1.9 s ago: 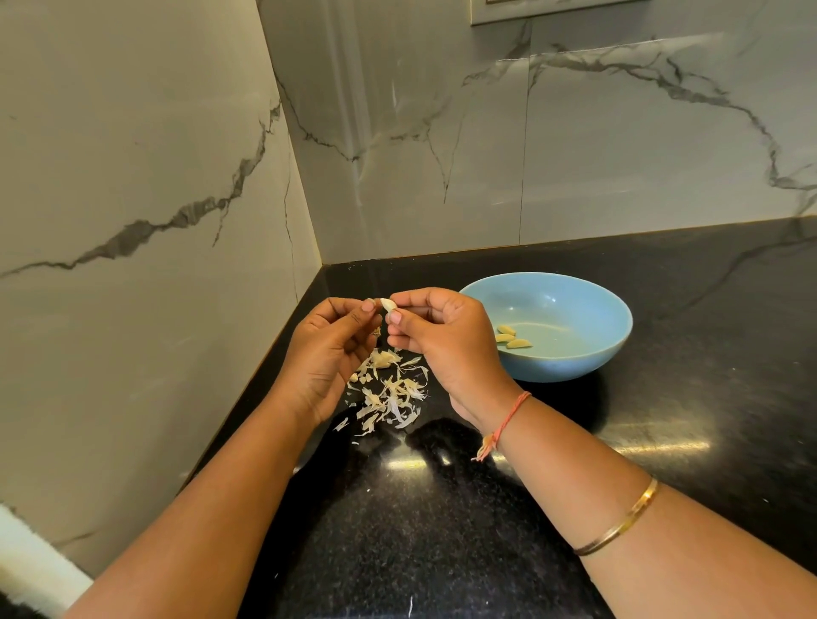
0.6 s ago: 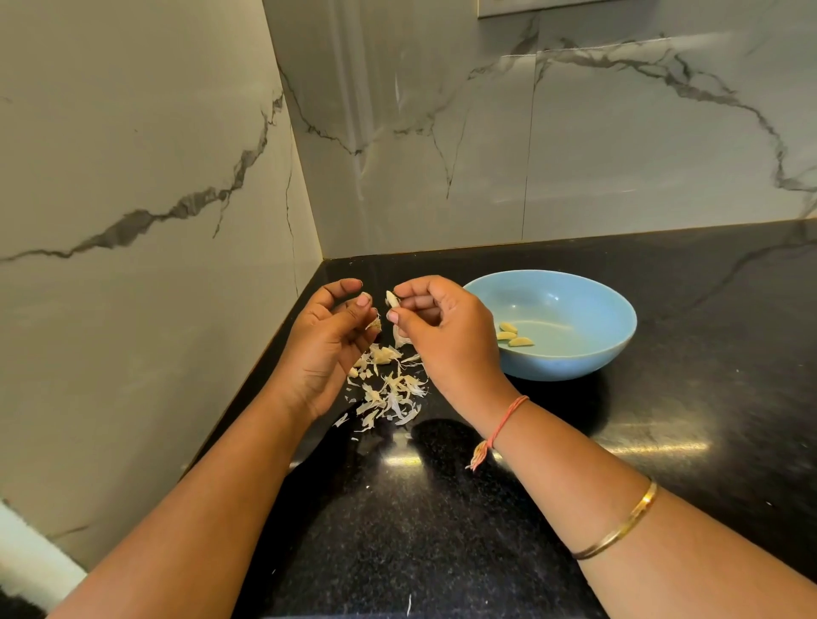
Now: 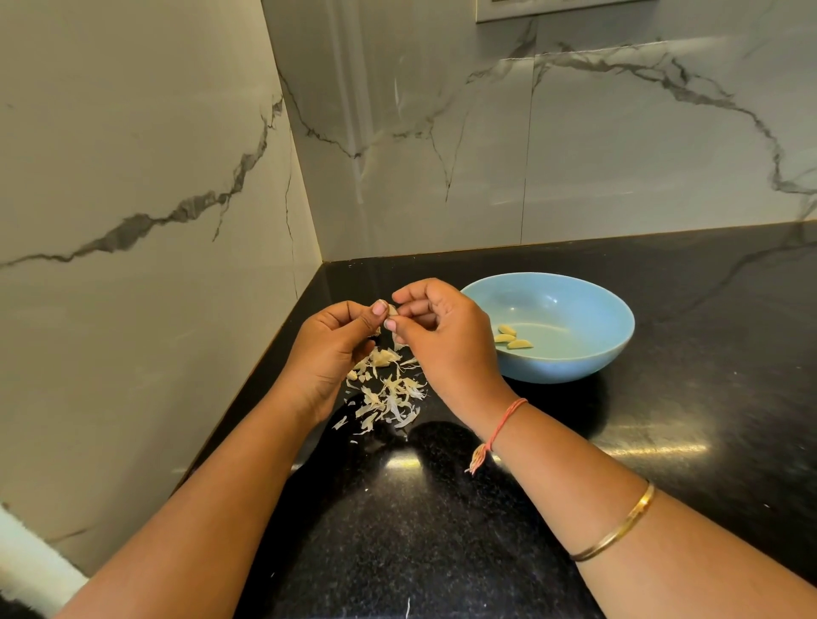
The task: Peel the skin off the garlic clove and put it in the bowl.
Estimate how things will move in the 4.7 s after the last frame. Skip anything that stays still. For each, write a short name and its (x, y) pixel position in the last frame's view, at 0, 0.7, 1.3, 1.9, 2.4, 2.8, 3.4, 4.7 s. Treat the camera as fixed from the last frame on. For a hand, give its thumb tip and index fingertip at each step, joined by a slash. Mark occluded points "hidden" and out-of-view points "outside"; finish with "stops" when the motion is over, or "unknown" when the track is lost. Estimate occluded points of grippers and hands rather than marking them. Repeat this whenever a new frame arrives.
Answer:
left hand: (388, 305)/(393, 323) (359, 288)/(369, 316) (384, 309)/(370, 292) (379, 309)/(370, 293) (382, 318)/(370, 302) (387, 303)/(392, 306) (361, 290)/(359, 307) (385, 317)/(392, 294)
right hand: (388, 313)/(392, 295) (397, 306)/(399, 293) (390, 310)/(397, 301) (390, 311)/(389, 305) (389, 316)/(383, 311) (392, 314)/(386, 319) (399, 308)/(397, 296) (398, 307)/(392, 303)

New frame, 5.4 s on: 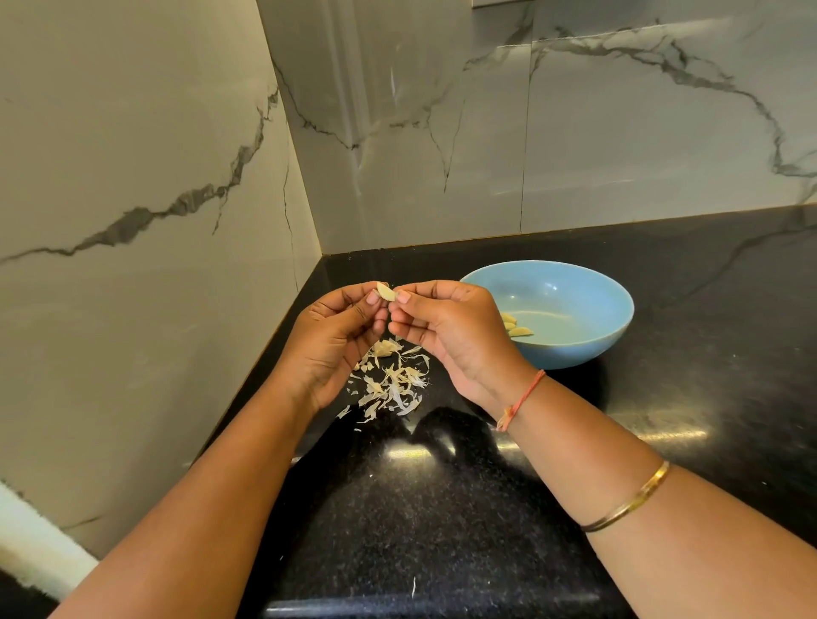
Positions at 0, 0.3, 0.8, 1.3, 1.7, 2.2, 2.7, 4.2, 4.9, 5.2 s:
garlic clove: (386, 292) (386, 292) (392, 297) (482, 295) hidden hidden hidden hidden hidden hidden
garlic clove: hidden hidden hidden hidden hidden (374, 367) (387, 331) (386, 329) (389, 323) (390, 315)
left hand: (379, 300)/(389, 285) (365, 281)/(383, 285) (367, 289)/(369, 284) (346, 303)/(348, 289) (351, 356)/(370, 350) (367, 367)/(371, 363) (381, 328)/(385, 328) (393, 330)/(394, 322) (387, 330)/(396, 303) (380, 315)/(390, 315)
right hand: (396, 298)/(390, 295) (398, 293)/(391, 291) (395, 294)/(391, 287) (478, 288)/(475, 269) (418, 299)/(401, 302) (401, 363)/(375, 346) (384, 328)/(379, 323) (391, 320)/(386, 314) (397, 311)/(397, 314) (400, 307)/(398, 307)

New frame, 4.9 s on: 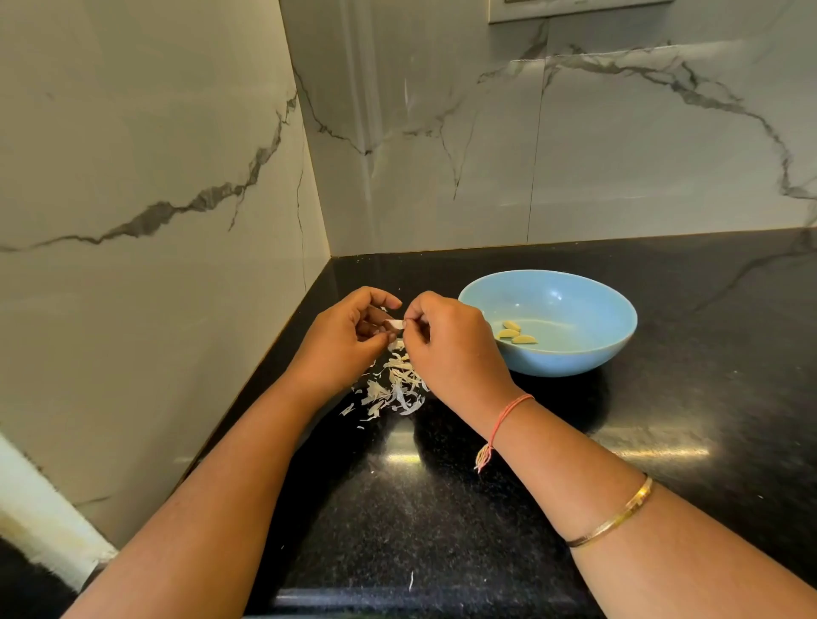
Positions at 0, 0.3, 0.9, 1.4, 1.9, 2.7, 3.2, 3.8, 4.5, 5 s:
garlic clove: (396, 324) (397, 316) (393, 311) (392, 312) (391, 316) (393, 315) (378, 309) (393, 315) (397, 319) (401, 325)
left hand: (394, 332)/(403, 305) (387, 317)/(397, 316) (389, 304)/(394, 295) (388, 300)/(394, 295) (393, 304)/(396, 303) (388, 306)/(399, 302) (374, 297)/(380, 291) (388, 302)/(388, 297) (390, 306)/(391, 305) (397, 314)/(397, 311)
right hand: (404, 313)/(404, 315) (407, 309)/(406, 309) (396, 311)/(394, 311) (398, 308)/(395, 311) (396, 314)/(395, 319) (403, 300)/(404, 310) (409, 308)/(414, 319) (407, 321)/(402, 321) (405, 313)/(400, 319) (399, 321)/(407, 335)

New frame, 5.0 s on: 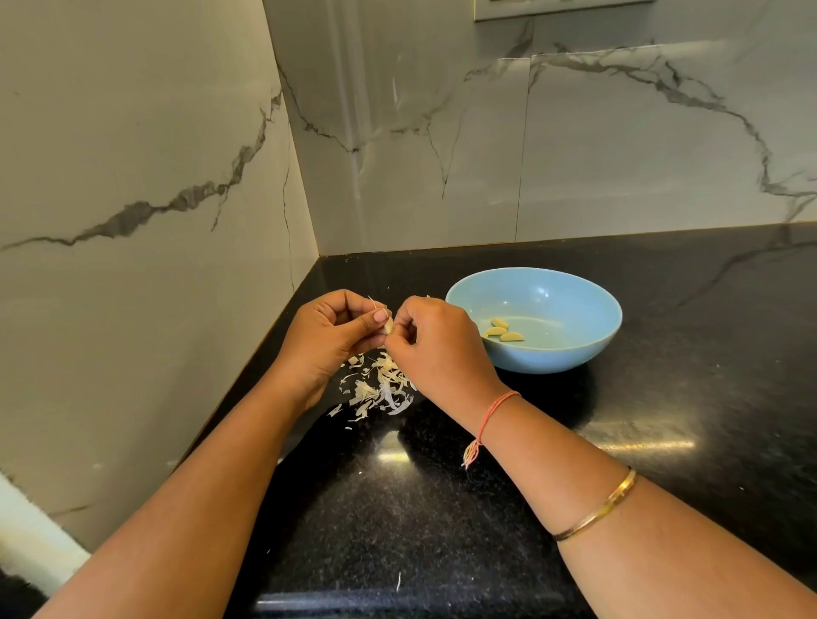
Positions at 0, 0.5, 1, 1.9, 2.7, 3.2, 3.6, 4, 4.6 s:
garlic clove: (388, 324) (386, 328) (373, 312) (382, 302) (383, 306) (386, 305) (391, 305) (394, 308) (387, 311)
left hand: (384, 314)/(384, 310) (383, 320)/(385, 315) (363, 303)/(365, 297) (380, 301)/(379, 299) (377, 306)/(391, 305) (375, 306)/(396, 302) (378, 308)/(395, 308) (383, 312)/(399, 313) (360, 298)/(374, 297)
right hand: (386, 321)/(395, 334) (400, 300)/(405, 307) (390, 327)/(394, 326) (384, 307)/(380, 299) (384, 308)/(385, 302) (394, 305)/(385, 301) (402, 295)/(396, 295) (382, 307)/(392, 300) (385, 314)/(380, 298)

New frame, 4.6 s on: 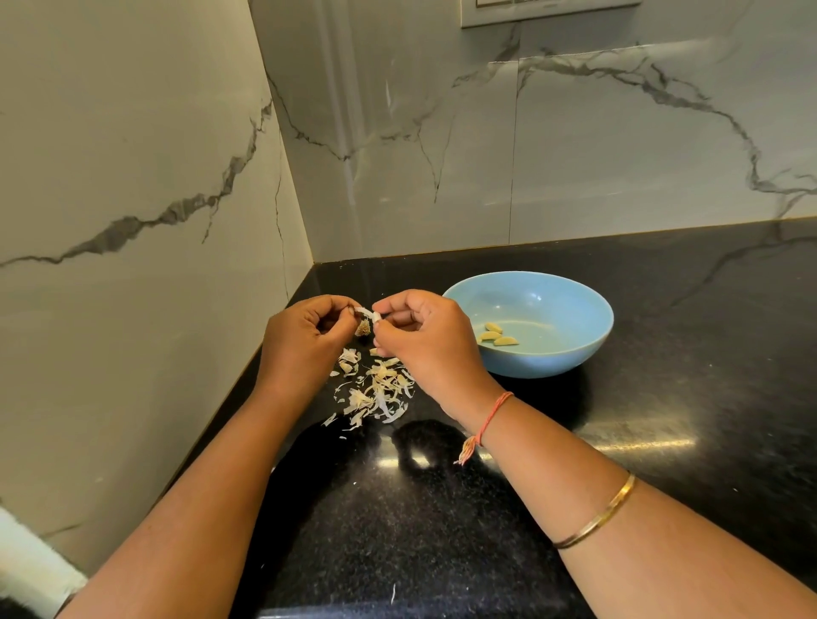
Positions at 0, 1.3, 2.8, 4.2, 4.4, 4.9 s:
left hand: (353, 307)/(366, 306) (366, 315)/(377, 317) (372, 319)/(381, 324) (371, 310)/(380, 313) (368, 310)/(385, 318) (354, 308)/(370, 317)
right hand: (377, 323)/(372, 307) (375, 332)/(373, 291) (384, 324)/(371, 314) (381, 315)/(378, 296) (379, 311)/(375, 299) (393, 305)/(378, 305)

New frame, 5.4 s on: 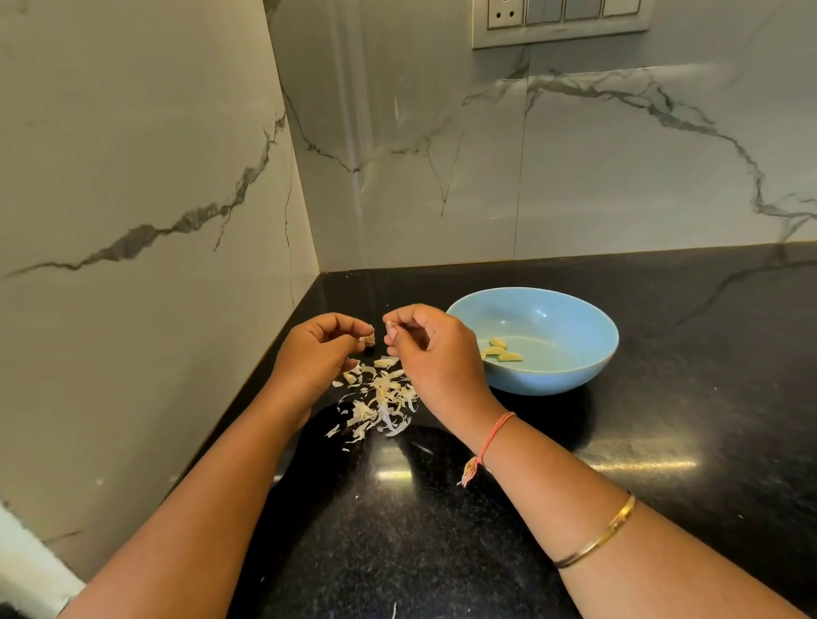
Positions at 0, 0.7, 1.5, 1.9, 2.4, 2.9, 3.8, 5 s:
garlic clove: (389, 331) (395, 333) (388, 334) (380, 332) (383, 328) (383, 322) (385, 331) (379, 317)
left hand: (355, 334)/(371, 327) (379, 328)/(390, 330) (373, 326)/(386, 329) (367, 324)/(380, 325) (369, 321)/(380, 312) (372, 322)/(382, 319) (378, 325)/(385, 316) (359, 310)/(366, 309)
right hand: (393, 325)/(382, 319) (385, 330)/(389, 328) (376, 335)/(383, 330) (388, 335)/(385, 320) (390, 331)/(388, 314) (387, 329)/(386, 317) (393, 326)/(384, 324) (393, 314)/(388, 309)

